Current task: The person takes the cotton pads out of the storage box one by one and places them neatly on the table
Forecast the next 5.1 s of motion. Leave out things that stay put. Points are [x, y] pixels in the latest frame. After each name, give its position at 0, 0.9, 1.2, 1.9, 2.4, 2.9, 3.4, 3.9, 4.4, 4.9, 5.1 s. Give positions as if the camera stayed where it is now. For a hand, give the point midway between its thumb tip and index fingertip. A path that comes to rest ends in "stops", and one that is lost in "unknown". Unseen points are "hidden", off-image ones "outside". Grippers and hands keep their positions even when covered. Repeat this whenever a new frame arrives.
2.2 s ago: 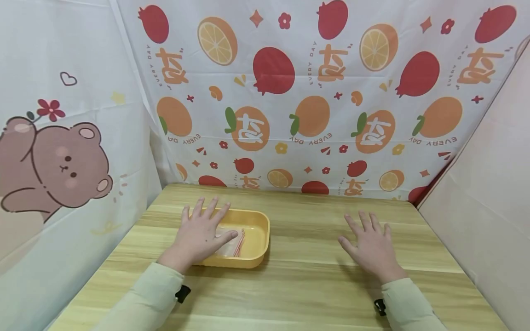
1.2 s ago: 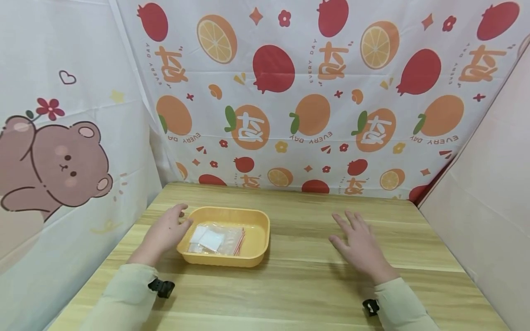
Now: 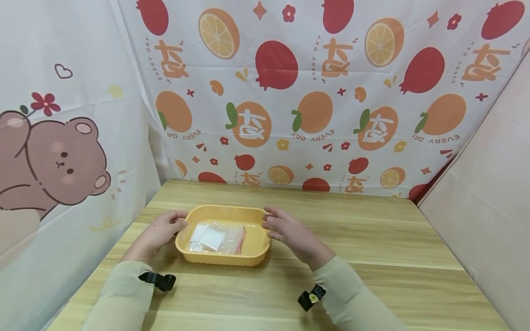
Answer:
clear zip bag with white cotton pad: [222, 239] [222, 239] [222, 239] [222, 239] [212, 238] [208, 237] [214, 234] [247, 222] [287, 223] [296, 234] [295, 237]
right hand: [251, 213] [230, 222] [229, 221] [219, 227] [209, 238] [203, 250] [208, 229] [233, 210] [263, 211] [269, 221] [269, 225]

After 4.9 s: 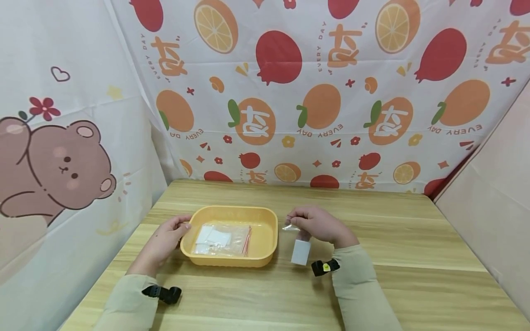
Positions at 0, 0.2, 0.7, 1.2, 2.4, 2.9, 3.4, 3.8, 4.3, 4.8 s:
clear zip bag with white cotton pad: [298, 245] [298, 247] [292, 252] stops
right hand: [275, 223] [275, 227] [275, 229] [271, 231] [271, 225] [269, 219] [253, 211] [236, 214] [231, 219] [226, 223]

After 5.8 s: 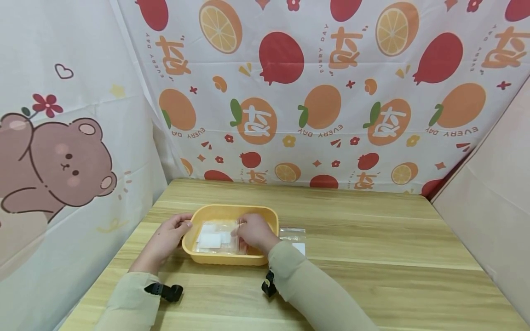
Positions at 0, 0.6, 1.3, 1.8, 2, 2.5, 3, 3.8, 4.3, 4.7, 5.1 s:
clear zip bag with white cotton pad: [230, 235] [235, 236] [242, 233] [268, 233] [280, 236] [310, 247] [327, 252] [322, 249] stops
right hand: [218, 231] [220, 221] [229, 212] [255, 208] [263, 210] [289, 221] [305, 234] [300, 230] [298, 231] [298, 228] [297, 223]

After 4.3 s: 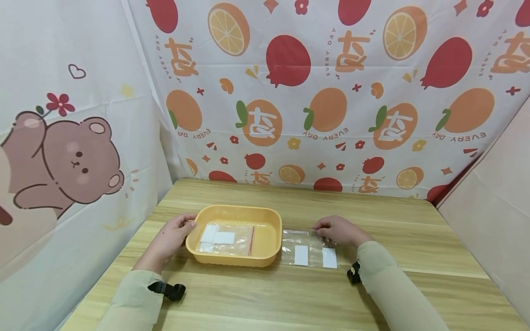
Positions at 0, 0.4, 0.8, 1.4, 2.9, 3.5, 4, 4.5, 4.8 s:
right hand: [302, 233] [302, 230] [301, 226] [283, 223] [237, 223] [234, 223] [232, 223] [221, 242] [220, 244]

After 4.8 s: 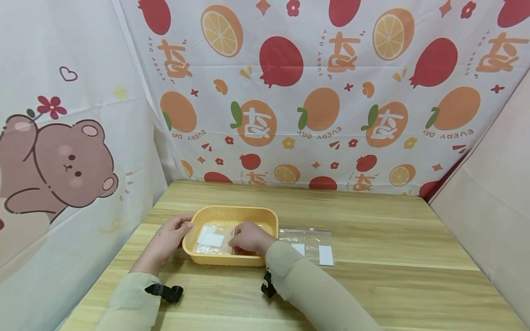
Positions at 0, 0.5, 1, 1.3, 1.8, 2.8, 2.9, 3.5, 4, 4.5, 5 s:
clear zip bag with white cotton pad: [219, 240] [223, 231] [249, 212] [264, 205] [300, 207] [354, 248] [353, 249] [346, 248] stops
right hand: [217, 246] [220, 229] [239, 210] [258, 197] [293, 195] [334, 233] [333, 235] [330, 233] [329, 228] [328, 224] [306, 221]

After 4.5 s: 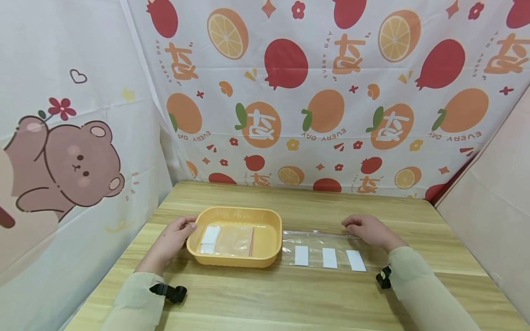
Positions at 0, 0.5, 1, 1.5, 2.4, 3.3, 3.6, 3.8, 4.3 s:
right hand: [332, 226] [310, 223] [284, 218] [256, 220] [234, 222] [229, 233] [228, 241] [227, 243] [222, 228]

